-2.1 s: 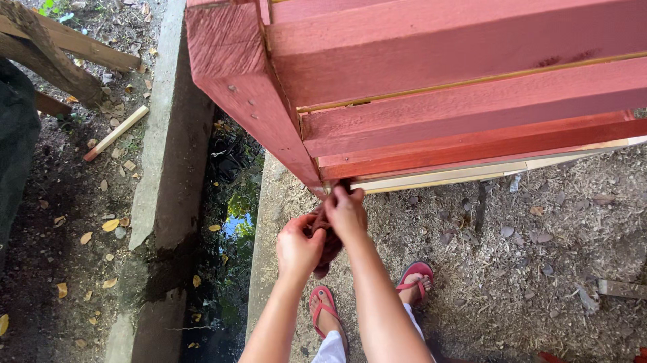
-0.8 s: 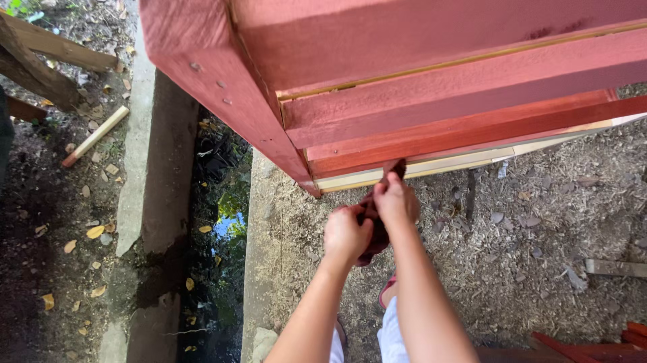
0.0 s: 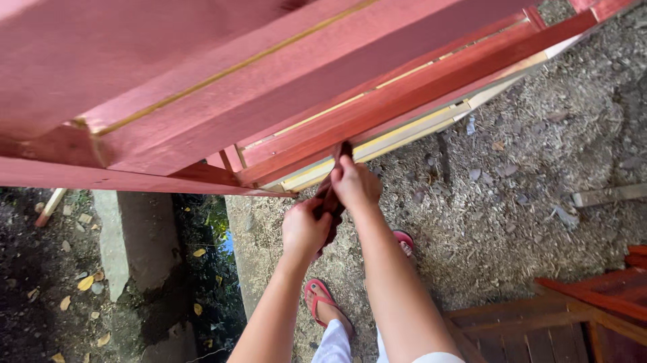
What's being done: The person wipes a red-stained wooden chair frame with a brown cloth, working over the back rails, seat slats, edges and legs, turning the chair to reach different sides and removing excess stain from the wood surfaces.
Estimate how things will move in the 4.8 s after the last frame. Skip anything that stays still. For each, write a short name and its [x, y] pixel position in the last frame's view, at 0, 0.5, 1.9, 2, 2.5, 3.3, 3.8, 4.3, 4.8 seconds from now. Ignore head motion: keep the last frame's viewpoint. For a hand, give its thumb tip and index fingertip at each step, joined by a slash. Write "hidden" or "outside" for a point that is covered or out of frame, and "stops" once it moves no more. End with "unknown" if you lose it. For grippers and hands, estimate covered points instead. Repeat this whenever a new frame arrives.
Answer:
brown cloth: [329, 202] [271, 243] [355, 196] [348, 203] [277, 238] [329, 214] [345, 210] [410, 170] [362, 189]
left hand: [329, 216]/[320, 201] [271, 250]/[261, 241] [352, 186]/[345, 176] [342, 194]/[333, 184] [267, 224]/[261, 218] [317, 197]/[311, 191] [337, 194]/[333, 189] [411, 148]/[407, 142] [357, 175]/[354, 170]
right hand: [335, 167]/[342, 165] [267, 205]/[269, 188] [364, 149]/[364, 136] [353, 147]/[349, 132] [265, 169]/[257, 169] [346, 148]/[348, 130] [340, 154]/[329, 139] [429, 104]/[431, 91] [375, 142]/[369, 129]

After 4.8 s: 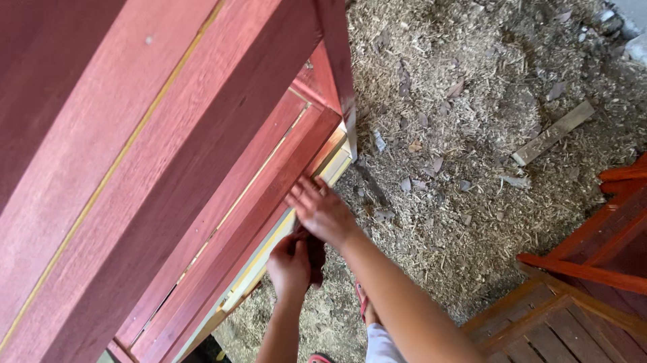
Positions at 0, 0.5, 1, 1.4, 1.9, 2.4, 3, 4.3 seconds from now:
brown cloth: [311, 252] [335, 212] [339, 212] [301, 244] [316, 223] [340, 213] [332, 201] [289, 270]
left hand: [301, 241]/[299, 235] [326, 207]/[325, 200] [333, 214]/[328, 205] [289, 239]/[286, 231] [309, 222]/[305, 209] [336, 202]/[333, 193] [324, 208]/[321, 197] [278, 248]/[276, 240]
right hand: [300, 205]/[290, 194] [323, 162]/[318, 144] [339, 160]/[323, 136] [305, 204]/[289, 186] [327, 178]/[309, 163] [340, 159]/[337, 131] [342, 162]/[339, 139] [290, 227]/[267, 213]

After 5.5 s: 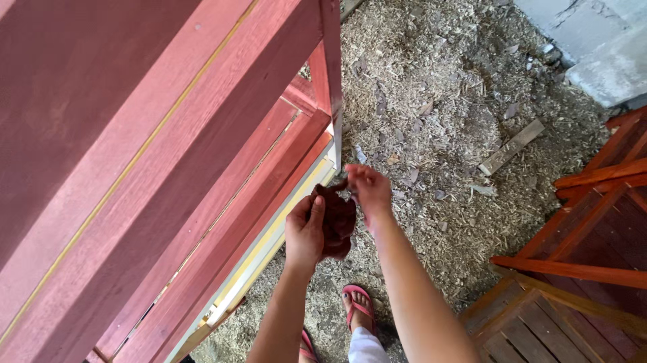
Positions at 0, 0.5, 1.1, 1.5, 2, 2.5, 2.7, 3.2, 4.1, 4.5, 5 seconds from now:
brown cloth: [336, 220] [323, 198] [337, 175] [333, 193] [330, 198] [333, 211] [335, 211] [344, 214] [339, 214] [328, 218] [332, 218]
left hand: [321, 199]/[330, 201] [332, 218]/[337, 212] [346, 209]/[341, 193] [327, 200]/[326, 191] [319, 202]/[318, 191] [324, 197]/[322, 189] [329, 200]/[335, 199] [336, 199]/[334, 188] [326, 199]/[326, 189] [313, 199]/[314, 193] [318, 207]/[320, 198]
right hand: [350, 178]/[346, 170] [358, 181]/[332, 192] [355, 161]/[337, 152] [333, 176]/[321, 144] [328, 179]/[318, 146] [322, 159]/[316, 155] [326, 161]/[324, 144] [334, 166]/[321, 148] [328, 159]/[322, 147] [326, 167]/[323, 149] [326, 164]/[325, 147]

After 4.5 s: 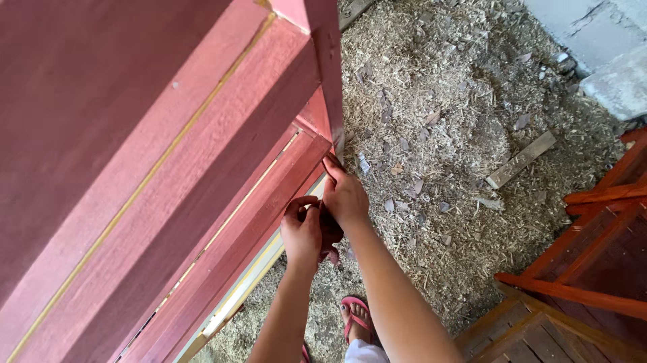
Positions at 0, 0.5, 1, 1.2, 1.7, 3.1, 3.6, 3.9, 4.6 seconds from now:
brown cloth: [329, 228] [333, 228] [360, 229] [364, 225] [343, 247] [307, 214] [320, 215] [311, 208] [233, 255]
left hand: [314, 209]/[315, 202] [319, 218]/[321, 207] [346, 226]/[346, 214] [345, 227]/[346, 217] [331, 258]/[325, 239] [260, 215]/[302, 169] [269, 232]/[298, 184] [263, 244]/[270, 207] [114, 300]/[181, 230]
right hand: [328, 175]/[326, 156] [329, 172]/[328, 154] [368, 183]/[362, 164] [359, 175]/[349, 153] [366, 206]/[373, 185] [409, 184]/[422, 172] [352, 181]/[322, 179] [338, 177]/[331, 148] [270, 214]/[256, 163]

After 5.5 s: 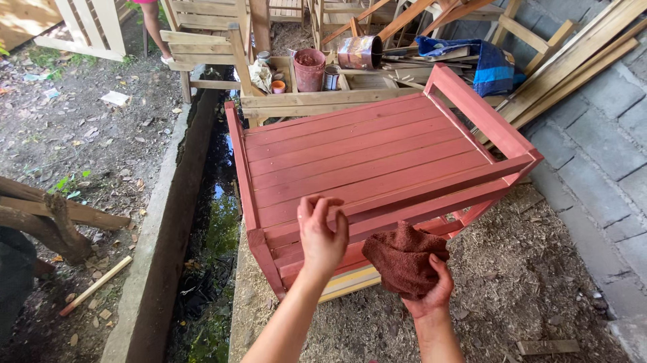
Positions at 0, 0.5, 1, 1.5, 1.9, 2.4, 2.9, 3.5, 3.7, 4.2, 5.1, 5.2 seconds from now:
brown cloth: [404, 259] [388, 214] [389, 205] [392, 206] [352, 210] [327, 180] [325, 164] [319, 147] [316, 144] [311, 140] [318, 172] [319, 177]
red-stained slatted wooden chair frame: [369, 182] [369, 182] [370, 173] [355, 165] [348, 152] [341, 145] [333, 137] [325, 121] [321, 121] [318, 118] [310, 116] [310, 116]
left hand: [336, 212]/[337, 203] [326, 199]/[329, 189] [333, 186]/[334, 180] [308, 127]/[306, 123] [284, 103]/[276, 100] [274, 100]/[265, 104] [281, 88]/[270, 92] [276, 76]/[269, 82] [274, 73]/[266, 79] [270, 72]/[262, 79] [283, 139]/[268, 125] [290, 154]/[278, 142]
right hand: [432, 258]/[420, 240] [418, 213]/[398, 198] [419, 202]/[396, 187] [421, 202]/[405, 188] [359, 201]/[351, 192] [319, 183]/[332, 130] [317, 163]/[323, 123] [312, 146]/[320, 109] [307, 143]/[317, 106] [302, 137]/[313, 103] [315, 166]/[323, 147] [316, 168]/[321, 156]

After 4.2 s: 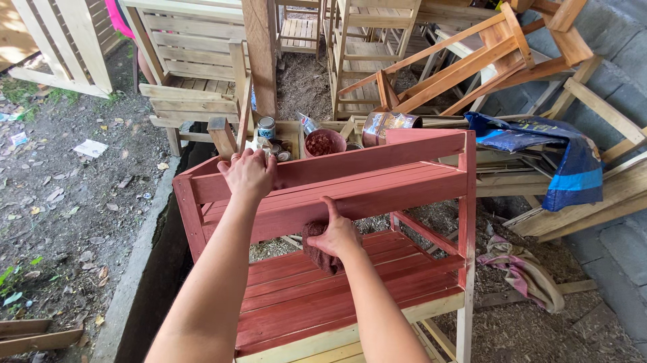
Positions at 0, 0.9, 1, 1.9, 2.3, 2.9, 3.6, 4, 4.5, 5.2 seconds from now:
brown cloth: [321, 246] [330, 299] [330, 306] [393, 339] [401, 323] [446, 287] [410, 252] [413, 253] [415, 248] [423, 254]
red-stained slatted wooden chair frame: [334, 244] [322, 255] stops
left hand: [272, 156]/[262, 161] [284, 248]/[266, 226] [292, 266]/[278, 247] [360, 307]/[368, 309] [371, 282]/[372, 287] [403, 266]/[413, 275] [407, 238]/[399, 216] [405, 237]/[393, 215] [406, 234]/[405, 211] [414, 239]/[404, 213]
right hand: [310, 242]/[327, 193] [325, 291]/[337, 258] [327, 294]/[334, 271] [435, 330]/[407, 304] [431, 313]/[426, 298] [503, 280]/[474, 266] [430, 247]/[429, 240] [428, 243]/[428, 233] [429, 239]/[429, 229] [436, 241]/[435, 232]

